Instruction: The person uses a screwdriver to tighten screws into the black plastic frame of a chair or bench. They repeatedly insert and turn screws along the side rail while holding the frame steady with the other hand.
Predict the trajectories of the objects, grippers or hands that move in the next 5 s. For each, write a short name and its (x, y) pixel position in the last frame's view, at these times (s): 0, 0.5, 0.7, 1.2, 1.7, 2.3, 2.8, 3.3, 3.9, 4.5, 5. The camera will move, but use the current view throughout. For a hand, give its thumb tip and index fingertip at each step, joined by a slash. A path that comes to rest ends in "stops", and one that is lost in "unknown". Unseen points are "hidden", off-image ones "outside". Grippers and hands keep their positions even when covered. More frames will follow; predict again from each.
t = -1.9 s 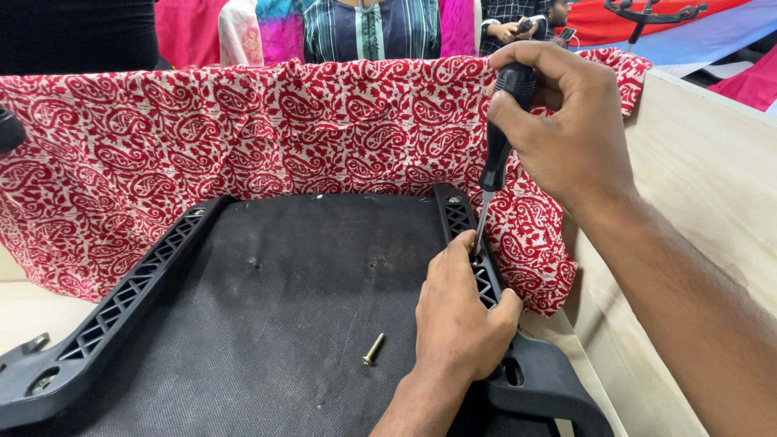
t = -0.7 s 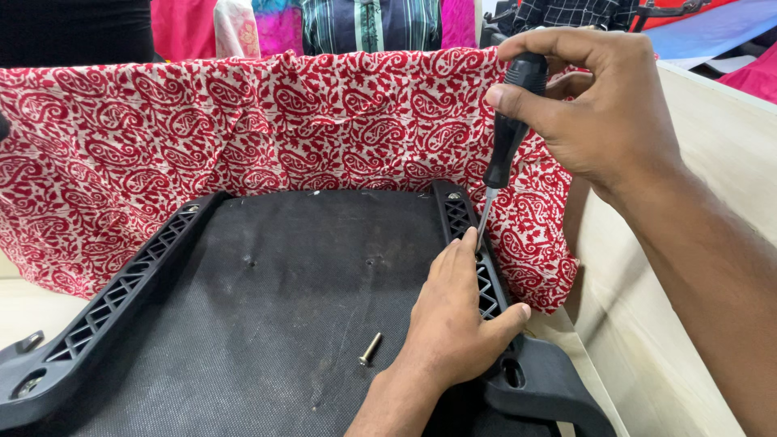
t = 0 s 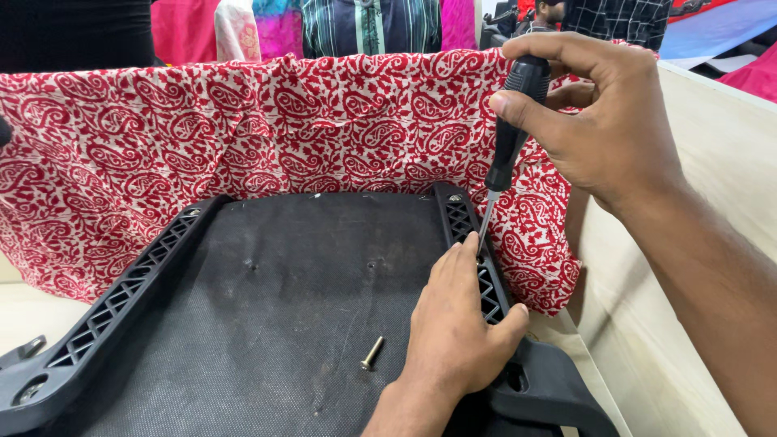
black-handled screwdriver: (509, 142) (505, 140) (504, 140) (497, 142) (511, 141) (517, 143) (514, 142) (496, 140) (491, 142) (514, 147) (501, 143)
left hand: (520, 311)/(462, 237) (515, 307)/(464, 241) (515, 308)/(463, 242) (512, 307)/(462, 241) (511, 308)/(463, 243) (511, 308)/(463, 243) (509, 307)/(461, 244) (508, 307)/(456, 242) (512, 310)/(449, 234) stops
right hand: (499, 101)/(505, 56) (494, 97)/(497, 49) (495, 102)/(497, 48) (476, 93)/(481, 65) (497, 88)/(503, 63) (501, 101)/(522, 63) (511, 100)/(518, 45) (474, 112)/(485, 50) (462, 90)/(468, 70) (523, 73)/(499, 58) (484, 104)/(517, 38)

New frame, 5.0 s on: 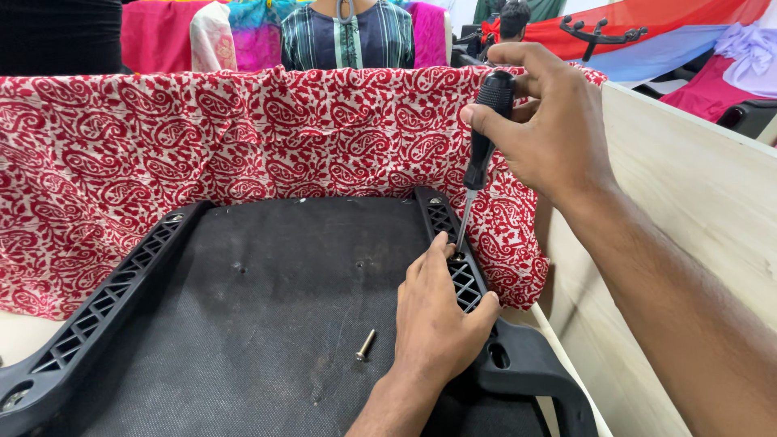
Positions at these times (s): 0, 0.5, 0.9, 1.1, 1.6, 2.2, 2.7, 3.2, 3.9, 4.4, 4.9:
black-handled screwdriver: (482, 148) (477, 149) (465, 151) (475, 147) (478, 149) (465, 154) (479, 150) (477, 150) (476, 149) (491, 147) (484, 147)
left hand: (492, 300)/(436, 234) (490, 299)/(443, 239) (490, 298)/(451, 244) (491, 299)/(452, 245) (488, 295)/(450, 246) (489, 302)/(450, 246) (486, 301)/(449, 245) (487, 301)/(449, 245) (490, 302)/(441, 236) stops
right hand: (468, 113)/(495, 58) (455, 104)/(469, 87) (459, 111)/(471, 62) (467, 100)/(470, 63) (463, 98)/(475, 74) (425, 104)/(442, 80) (478, 96)/(482, 63) (446, 88)/(467, 79) (468, 92)/(476, 78) (492, 83)/(494, 74) (494, 80)/(474, 75)

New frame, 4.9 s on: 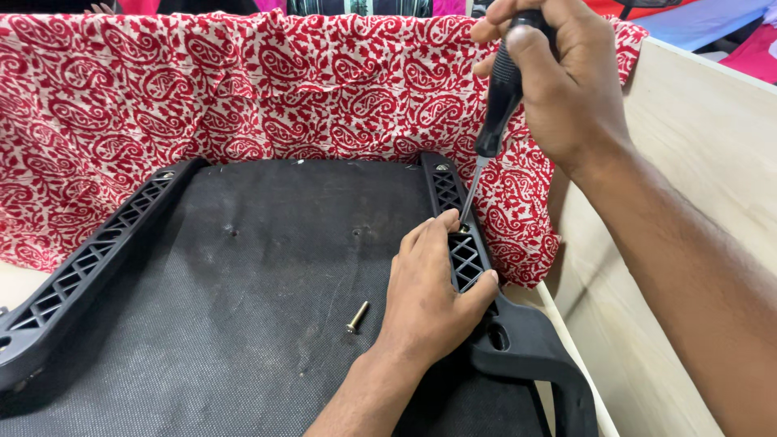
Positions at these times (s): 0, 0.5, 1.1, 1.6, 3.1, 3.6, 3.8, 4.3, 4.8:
right hand: (519, 25)/(495, 20) (472, 50)/(490, 9) (493, 38)/(471, 8) (491, 58)/(499, 13) (499, 37)/(493, 14) (490, 54)/(501, 14) (500, 41)/(494, 9) (468, 51)/(488, 11) (491, 54)/(504, 9)

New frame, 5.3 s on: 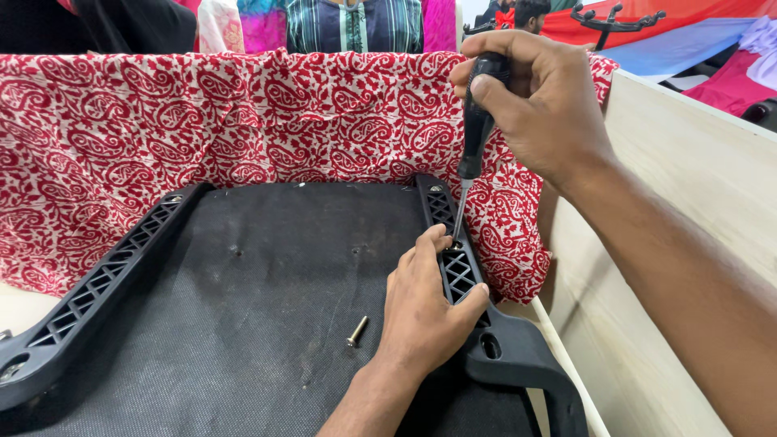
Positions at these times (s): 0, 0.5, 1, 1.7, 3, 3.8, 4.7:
black-handled screwdriver: (476, 136) (457, 135) (465, 136) (476, 130) (465, 140) (464, 137) (472, 127)
left hand: (483, 293)/(437, 227) (483, 292)/(438, 228) (482, 291)/(440, 227) (481, 289)/(443, 229) (479, 288)/(442, 231) (460, 189)/(462, 190) (479, 144)/(463, 99)
right hand: (473, 80)/(464, 51) (435, 83)/(430, 46) (430, 78)/(444, 63) (451, 80)/(471, 59) (447, 45)/(472, 89) (471, 44)/(467, 88) (473, 45)/(435, 60)

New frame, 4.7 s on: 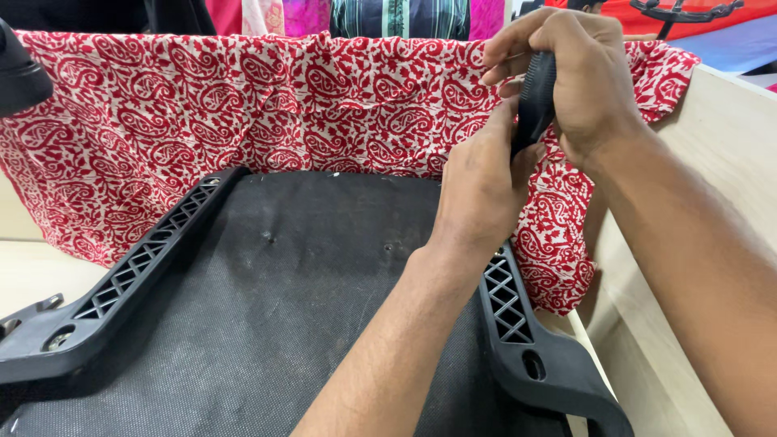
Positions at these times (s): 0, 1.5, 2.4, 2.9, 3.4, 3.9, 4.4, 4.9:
black-handled screwdriver: (529, 124) (513, 127) (516, 132) (521, 128) (495, 131) (502, 135) (510, 128) (496, 136)
left hand: (536, 144)/(521, 92) (537, 163)/(537, 150) (547, 151)/(550, 157) (547, 148)/(532, 145) (500, 256)/(488, 242) stops
right hand: (540, 30)/(494, 47) (489, 66)/(479, 54) (494, 75)/(492, 69) (480, 64)/(515, 41) (458, 76)/(488, 22) (491, 53)/(477, 48) (491, 60)/(492, 42) (469, 59)/(466, 75)

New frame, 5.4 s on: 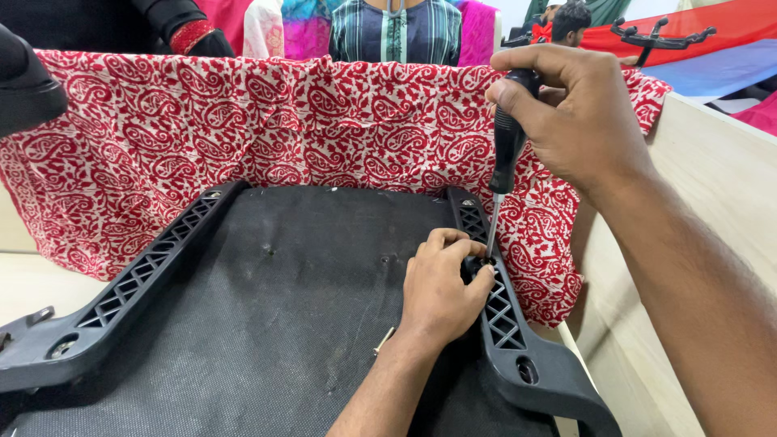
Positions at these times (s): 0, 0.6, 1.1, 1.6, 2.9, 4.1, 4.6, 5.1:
black-handled screwdriver: (506, 149) (512, 148) (515, 147) (520, 144) (503, 146) (518, 161) (515, 155) (501, 156)
left hand: (489, 270)/(483, 252) (489, 279)/(478, 247) (530, 176)/(513, 135) (555, 182)/(505, 143) (517, 168)/(494, 167) (529, 297)/(483, 236) stops
right hand: (489, 85)/(489, 59) (484, 117)/(519, 48) (521, 109)/(501, 81) (503, 106)/(536, 46) (477, 123)/(501, 75) (494, 84)/(514, 88) (536, 62)/(501, 78) (461, 82)/(489, 94)

